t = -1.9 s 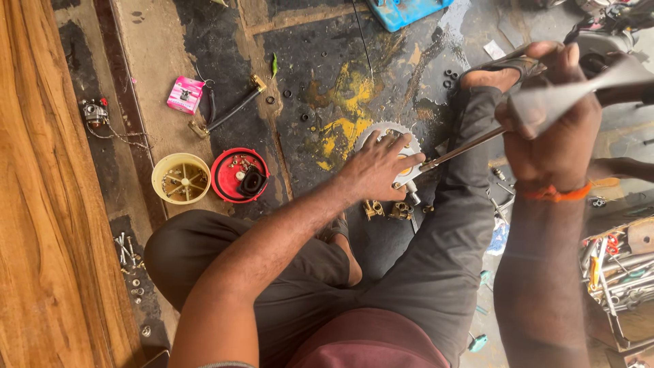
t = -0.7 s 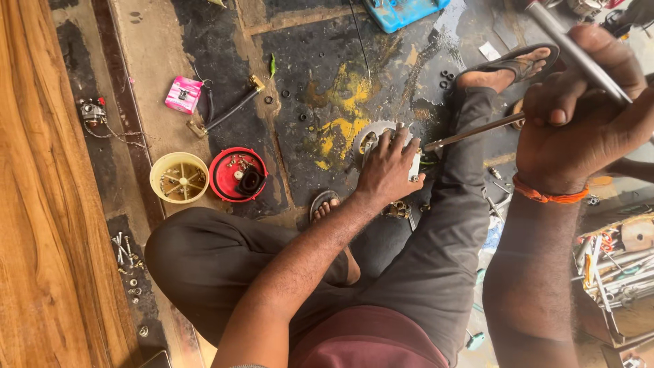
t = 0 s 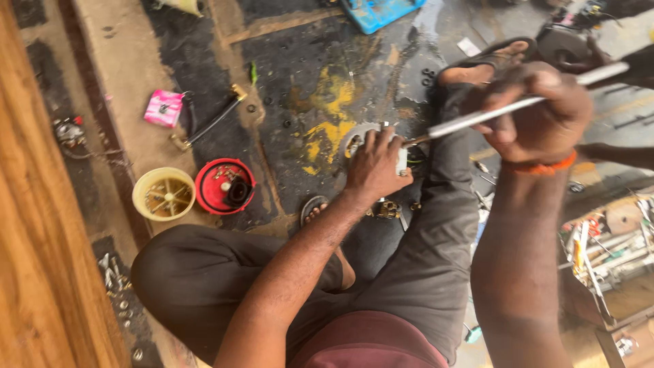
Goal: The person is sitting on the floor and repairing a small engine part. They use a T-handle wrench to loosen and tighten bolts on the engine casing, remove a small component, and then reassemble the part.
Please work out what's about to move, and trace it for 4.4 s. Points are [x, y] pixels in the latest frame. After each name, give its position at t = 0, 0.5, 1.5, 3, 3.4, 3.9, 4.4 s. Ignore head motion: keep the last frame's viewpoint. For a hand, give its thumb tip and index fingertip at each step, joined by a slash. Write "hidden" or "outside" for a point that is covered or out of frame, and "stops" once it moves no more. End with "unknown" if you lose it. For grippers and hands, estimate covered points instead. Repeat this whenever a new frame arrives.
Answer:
steel T-handle wrench: [480, 119] [483, 98] [497, 104] [468, 113] [468, 111] [460, 141] [437, 118]
left hand: [406, 175]/[397, 142] [406, 177]/[397, 143] [392, 180]/[370, 127] [403, 169]/[383, 135] [401, 167]/[386, 134] [395, 174]/[390, 135] [394, 175]/[386, 135]
right hand: [575, 43]/[527, 70] [554, 22]/[529, 42] [540, 81]/[564, 49] [557, 75]/[536, 80] [563, 56]/[552, 55] [486, 121]/[461, 100] [464, 36]/[441, 55]

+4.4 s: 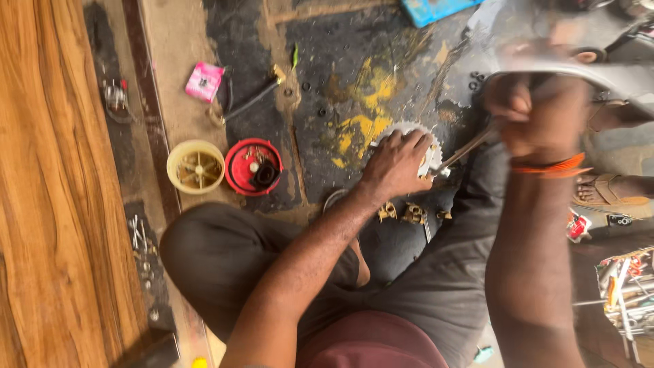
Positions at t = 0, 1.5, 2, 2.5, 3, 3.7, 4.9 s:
steel T-handle wrench: [490, 131] [525, 121] [536, 105] [544, 101] [533, 101] hidden hidden
left hand: [428, 182]/[427, 139] [438, 177]/[434, 127] [439, 177]/[433, 126] [439, 176]/[432, 125] [436, 179]/[430, 127] [441, 180]/[433, 130] [431, 174]/[420, 128]
right hand: [539, 48]/[508, 65] [603, 64]/[608, 46] [637, 79]/[609, 45] [575, 87]/[646, 86] [611, 45]/[552, 52] outside [441, 251]/[446, 251]

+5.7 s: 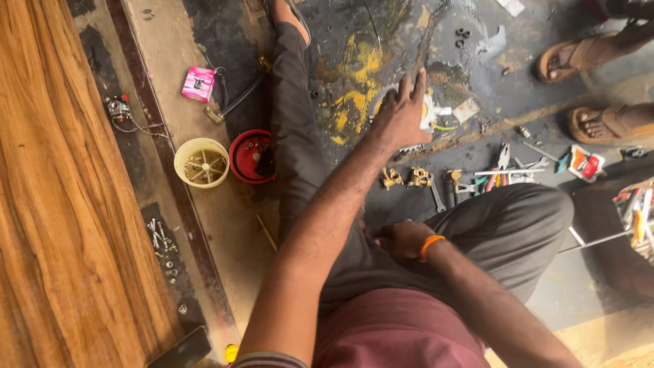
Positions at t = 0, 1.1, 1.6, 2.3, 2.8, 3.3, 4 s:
silver engine casing with orange seal: [424, 110] [408, 117] [407, 115] [401, 123] [407, 104] [405, 115] [414, 110]
left hand: [431, 141]/[422, 69] [397, 119]/[390, 92] [398, 106]/[385, 98] [407, 145]/[384, 98] [409, 130]/[389, 85] [415, 138]/[383, 97] [414, 137]/[389, 93]
right hand: [378, 236]/[380, 232] [423, 134]/[434, 130] [422, 131]/[430, 126] [414, 133]/[426, 131] [425, 109]/[433, 106] [421, 118]/[428, 108] [428, 116]/[433, 111]

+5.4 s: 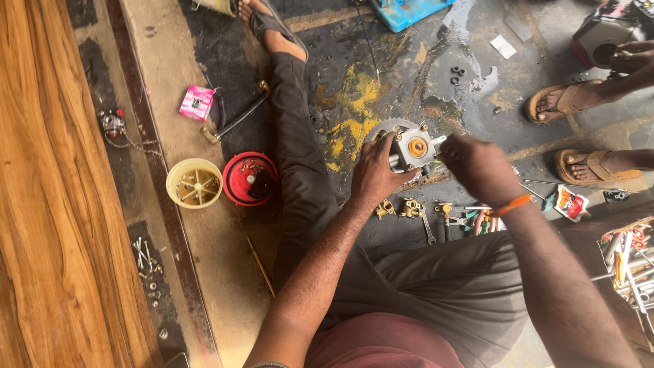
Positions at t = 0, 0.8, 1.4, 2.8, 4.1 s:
silver engine casing with orange seal: [416, 148] [404, 151] [403, 152] [411, 148] [409, 147]
right hand: [440, 155]/[443, 148] [391, 136]/[408, 126] [391, 137]/[409, 128] [403, 175]/[415, 157] [405, 173]/[417, 153]

